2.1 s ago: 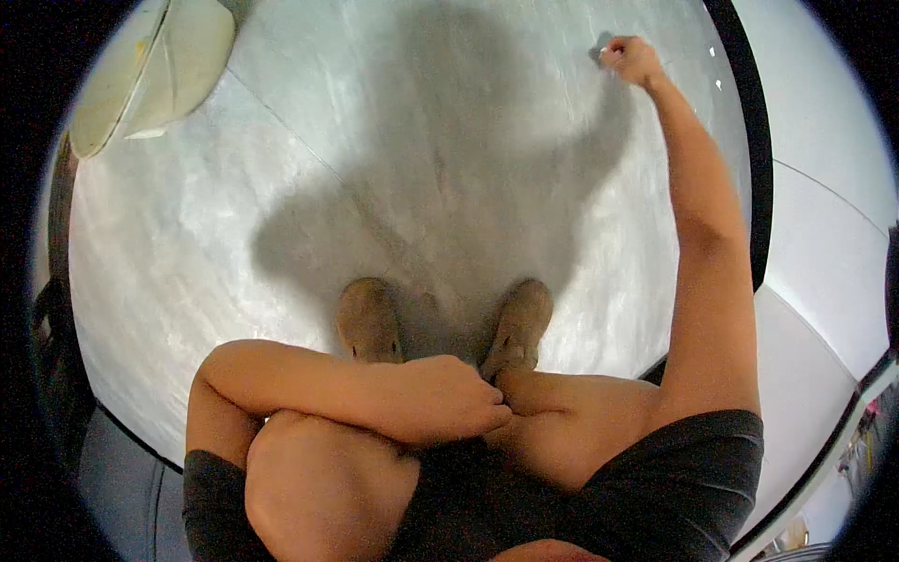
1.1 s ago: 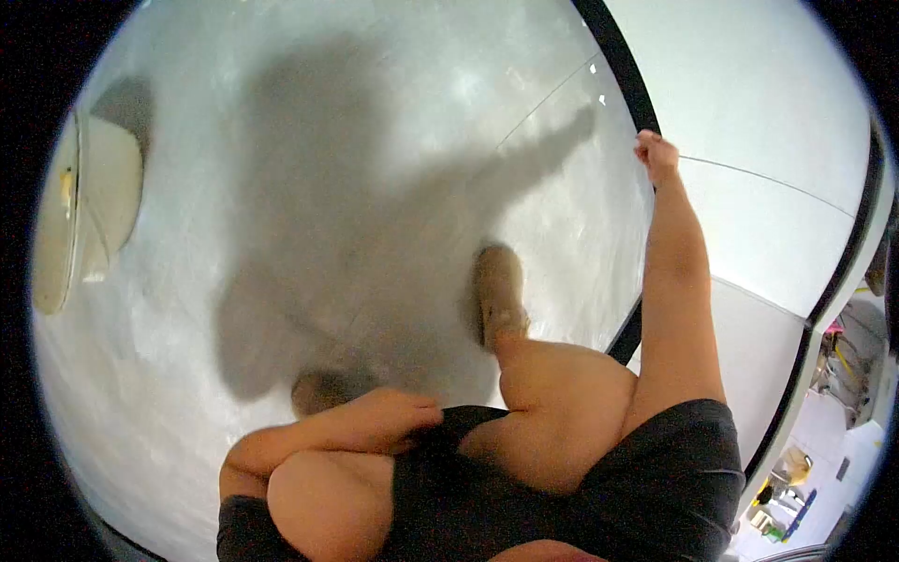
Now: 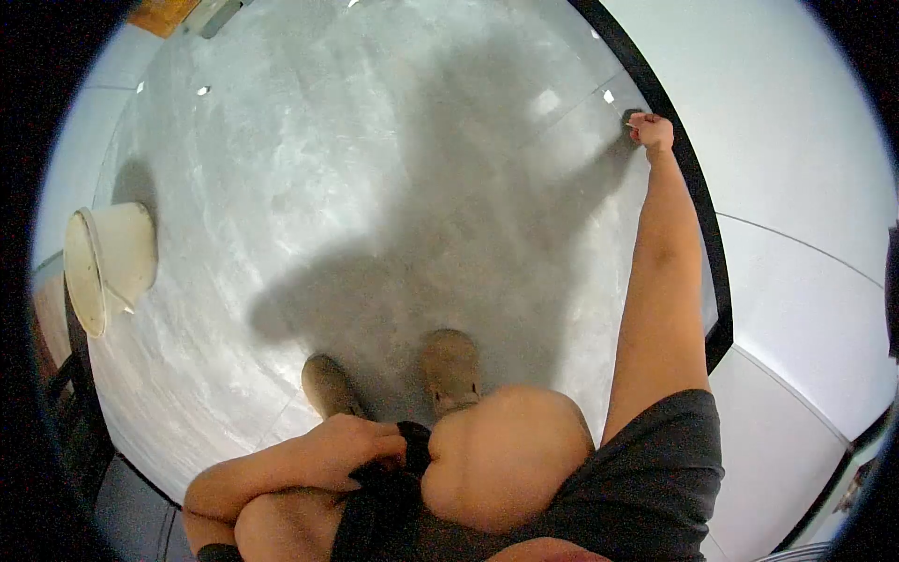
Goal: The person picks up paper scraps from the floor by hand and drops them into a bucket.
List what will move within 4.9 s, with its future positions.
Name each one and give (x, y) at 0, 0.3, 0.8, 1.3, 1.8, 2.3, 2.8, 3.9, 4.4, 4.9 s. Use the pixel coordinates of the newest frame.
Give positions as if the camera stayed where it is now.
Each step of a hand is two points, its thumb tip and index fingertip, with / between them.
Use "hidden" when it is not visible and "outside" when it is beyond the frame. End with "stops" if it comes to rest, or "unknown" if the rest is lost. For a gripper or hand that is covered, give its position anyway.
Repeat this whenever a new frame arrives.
bunch of white paper scraps: (634, 128) (604, 107) (601, 103) (618, 120) (591, 184) (585, 179) (618, 148) (68, 229) hidden hidden
left hand: (367, 481)/(393, 461) (358, 481)/(371, 467) (361, 488)/(376, 473) (367, 492)/(381, 482) (354, 491)/(370, 484) (353, 493)/(371, 486) (360, 492)/(374, 484) (363, 503)/(368, 491) (339, 496)/(351, 483) (288, 406)/(292, 379)
right hand: (630, 118)/(632, 118) (602, 97)/(609, 94) (598, 93)/(606, 96) (611, 119)/(622, 124) (588, 195)/(592, 185) (579, 189)/(590, 184) (609, 157)/(614, 164) (73, 238)/(79, 233) unknown

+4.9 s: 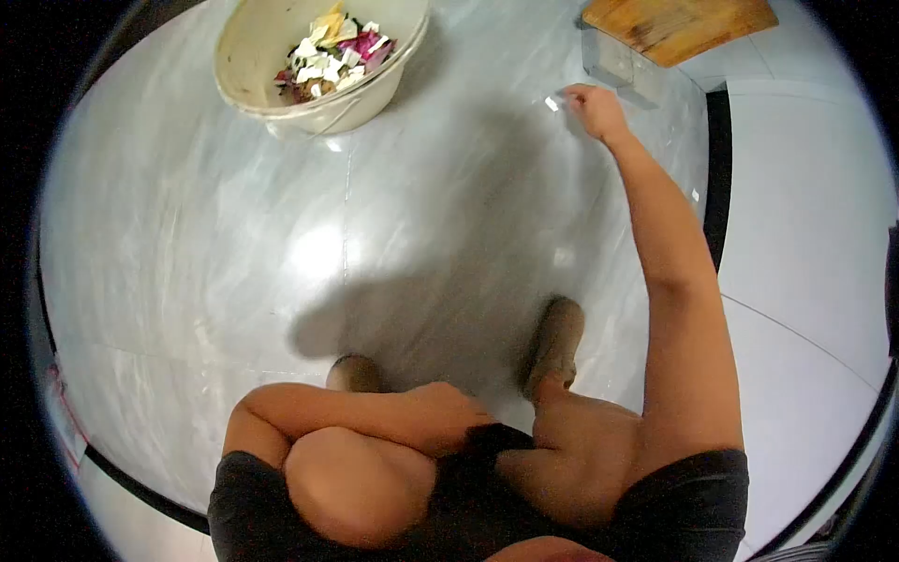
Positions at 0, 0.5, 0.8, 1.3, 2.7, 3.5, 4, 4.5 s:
white paper scrap: (552, 103) (573, 113) (611, 180) (655, 198) (680, 292) (674, 311) (681, 292) (689, 202)
white paper scrap: hidden (685, 228) (685, 228) (685, 228) (684, 292) hidden hidden hidden
left hand: (466, 440)/(488, 424) (569, 415)/(583, 393) (616, 396)/(626, 379) (611, 390)/(634, 379) (631, 383)/(637, 370) (622, 386)/(625, 375) (613, 385)/(615, 375) (621, 383)/(625, 370)
right hand: (573, 100)/(566, 91) (579, 107)/(578, 102) (621, 177)/(622, 170) (661, 199)/(660, 193) (684, 293)/(692, 287) (677, 312)/(678, 311) (682, 291)/(685, 291) (687, 205)/(695, 201)

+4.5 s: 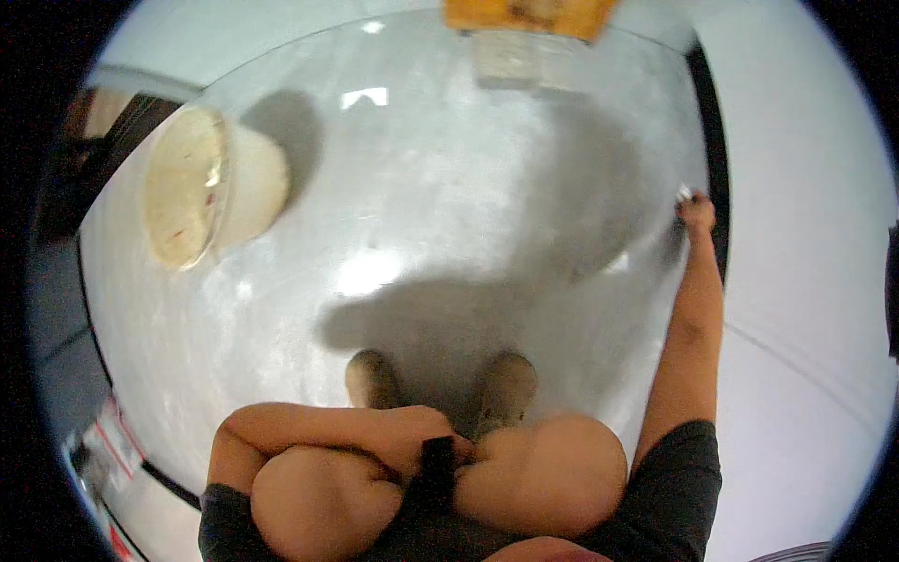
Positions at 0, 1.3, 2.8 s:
left hand: (433, 478)/(456, 462) (390, 448)/(395, 440) (393, 476)/(406, 466)
right hand: (683, 200)/(693, 192) (378, 13)/(382, 14) (168, 202)/(194, 201)

